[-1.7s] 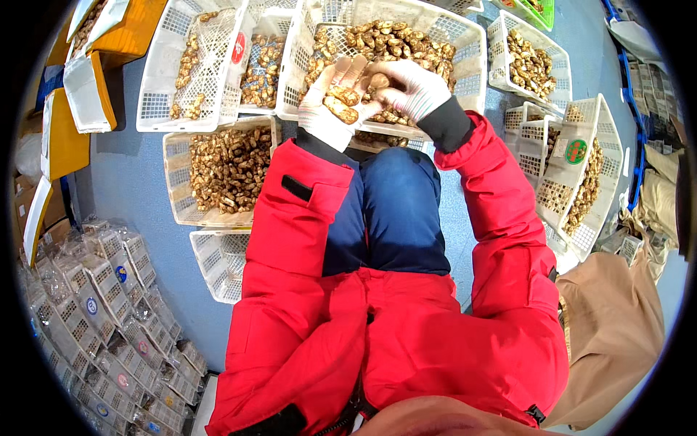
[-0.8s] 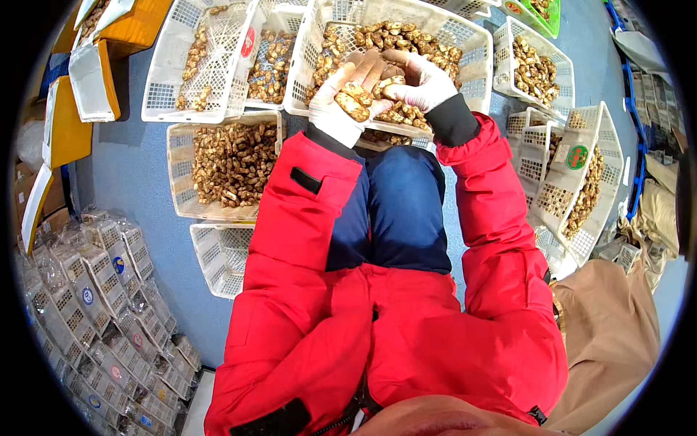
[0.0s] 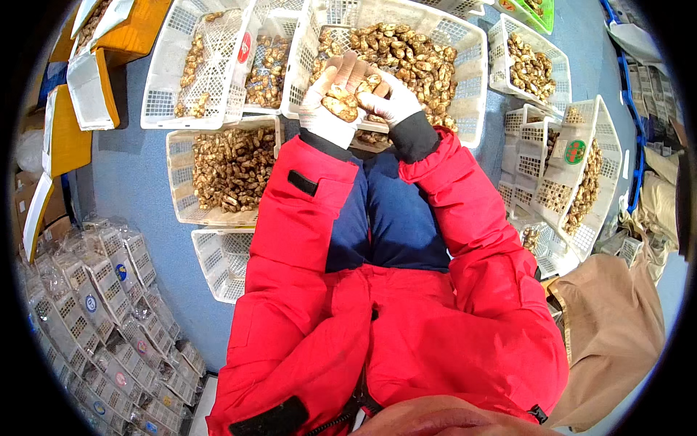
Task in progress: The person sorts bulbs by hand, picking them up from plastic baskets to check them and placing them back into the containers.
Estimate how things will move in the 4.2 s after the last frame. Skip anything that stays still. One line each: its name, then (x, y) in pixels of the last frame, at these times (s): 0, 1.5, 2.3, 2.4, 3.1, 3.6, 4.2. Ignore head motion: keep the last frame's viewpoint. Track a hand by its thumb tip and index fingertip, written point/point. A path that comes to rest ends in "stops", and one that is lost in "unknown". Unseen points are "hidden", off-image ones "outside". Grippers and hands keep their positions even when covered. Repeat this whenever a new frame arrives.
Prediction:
small tan bulb: hidden hidden (429, 68) (431, 73) (355, 102) (338, 95) (339, 95)
left hand: (332, 70)/(336, 60) (333, 68)/(357, 54) (365, 87)/(379, 88) (369, 87)/(382, 89) (354, 78)/(362, 81) (324, 79)/(333, 77) (333, 73)/(340, 76)
right hand: (360, 97)/(364, 72) (435, 83)/(442, 80) (438, 71)/(425, 53) (439, 74)/(427, 53) (439, 60)/(438, 52) (412, 75)/(411, 63) (437, 71)/(422, 54)

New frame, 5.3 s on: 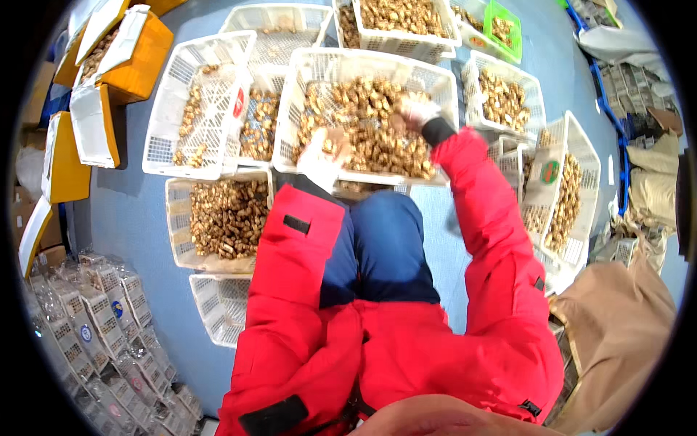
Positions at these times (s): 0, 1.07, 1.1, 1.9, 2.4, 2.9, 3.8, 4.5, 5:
large white plastic basket of bulbs: (365, 116) (365, 116) (365, 116) (365, 116) (365, 116) (365, 116) (365, 116) (367, 120) (350, 128)
small tan bulb: (329, 146) (320, 155) (320, 154) (327, 153) (324, 149) (327, 152) (327, 151) (267, 163) hidden
mottled brown bulb: hidden hidden hidden (396, 127) (390, 124) (385, 131) (349, 118) hidden hidden
left hand: (319, 131)/(329, 131) (312, 134)/(320, 138) (312, 134)/(320, 138) (315, 135)/(327, 135) (315, 130)/(323, 132) (316, 130)/(326, 135) (311, 131)/(320, 136) (254, 150)/(261, 150) (259, 151)/(264, 148)
right hand: (389, 106)/(391, 107) (404, 119)/(397, 108) (408, 120)/(396, 107) (404, 129)/(395, 113) (396, 128)/(388, 112) (385, 134)/(383, 115) (352, 109)/(349, 97) (464, 134)/(461, 129) (436, 133)/(436, 132)

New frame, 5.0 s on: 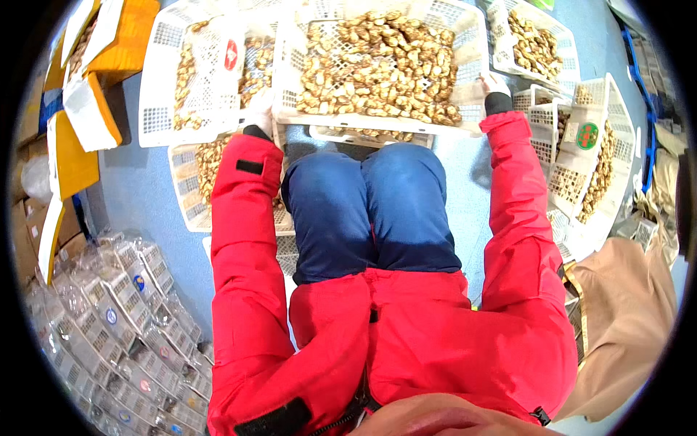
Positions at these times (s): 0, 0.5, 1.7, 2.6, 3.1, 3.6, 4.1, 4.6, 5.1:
large white plastic basket of bulbs: (379, 61) (395, 57) (400, 73) stops
curved pale bulb: hidden hidden hidden (418, 83) (401, 74) (420, 63) (377, 85) hidden hidden
left hand: (272, 89)/(279, 85) (292, 85)/(292, 81) (294, 102)/(300, 97) (351, 72)/(363, 70) (385, 80)/(395, 75) (366, 64)/(387, 70) (360, 67)/(384, 64) (210, 91)/(234, 71) (320, 76)/(336, 68)
right hand: (478, 74)/(478, 74) (493, 72)/(496, 78) (505, 87)/(505, 92) (429, 77)/(421, 68) (412, 77)/(404, 53) (431, 66)/(416, 42) (427, 60)/(424, 43) (411, 96)/(408, 81) (414, 91)/(412, 78)

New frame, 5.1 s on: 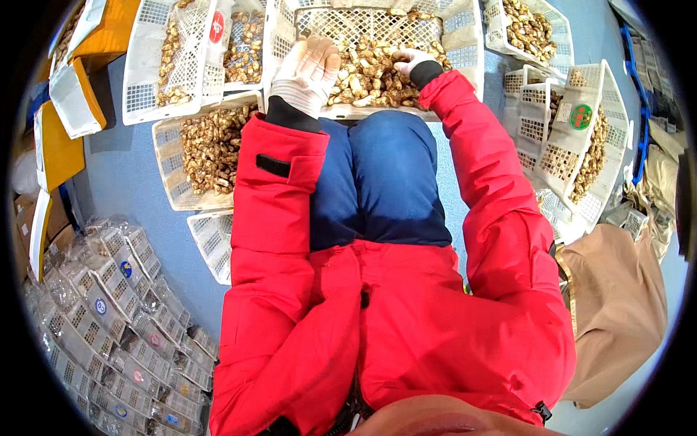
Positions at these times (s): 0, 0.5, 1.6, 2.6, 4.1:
plump golden-brown bulb: hidden (394, 49) (359, 49) hidden hidden
left hand: (300, 49)/(316, 40) (310, 46)/(325, 44) (288, 27)/(337, 11) (231, 58)/(237, 45) (311, 41)/(319, 39)
right hand: (396, 66)/(394, 54) (394, 48)/(391, 35) (378, 41)/(365, 28) (377, 54)/(378, 45) (379, 35)/(371, 25)

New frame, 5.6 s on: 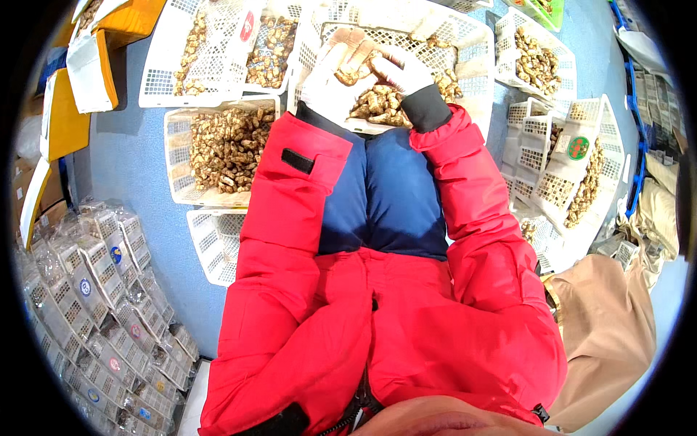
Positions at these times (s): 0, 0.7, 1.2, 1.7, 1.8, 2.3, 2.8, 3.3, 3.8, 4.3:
oblong golden-brown bulb: (346, 76) (345, 76) (344, 75) (344, 72) (341, 71) (305, 86) hidden hidden hidden hidden
pale-stemmed brown bulb: (370, 62) (400, 50) (396, 50) (378, 60) (375, 59) (324, 72) hidden hidden hidden hidden
long golden-brown bulb: hidden hidden hidden hidden hidden hidden hidden (320, 61) (319, 81) (301, 92)
left hand: (336, 52)/(345, 33) (342, 56)/(345, 41) (335, 51)/(339, 37) (338, 48)/(338, 27) (331, 47)/(333, 28) (288, 69)/(291, 52) (240, 92)/(240, 73) (237, 76)/(266, 49) (236, 71)/(296, 40) (228, 88)/(276, 59)
right hand: (377, 61)/(369, 48) (400, 54)/(397, 37) (394, 47)/(399, 30) (363, 59)/(369, 40) (359, 64)/(367, 43) (391, 49)/(387, 39) (308, 99)/(305, 80) (338, 66)/(333, 49) (335, 80)/(324, 62) (343, 77)/(331, 61)

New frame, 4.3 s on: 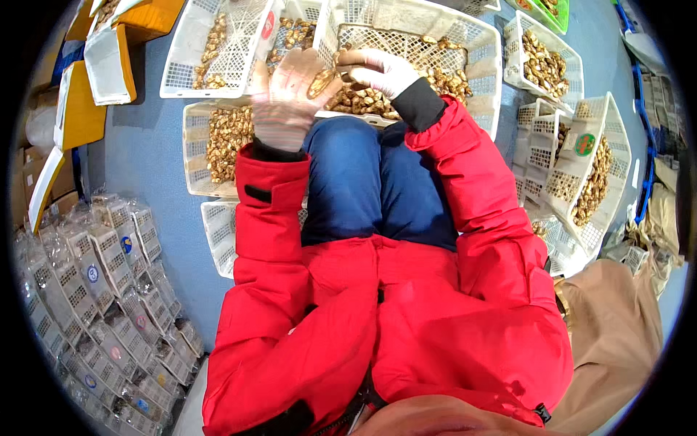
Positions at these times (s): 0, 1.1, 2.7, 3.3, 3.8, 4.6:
left hand: (253, 75)/(298, 51) (346, 68)/(363, 61) (244, 120)/(249, 121) (291, 74)/(301, 71) (323, 71)/(329, 64) (340, 72)/(348, 58)
right hand: (360, 70)/(349, 56) (406, 58)/(406, 52) (392, 74)/(385, 67) (371, 71)/(369, 65) (381, 62)/(376, 55) (412, 74)/(400, 68)

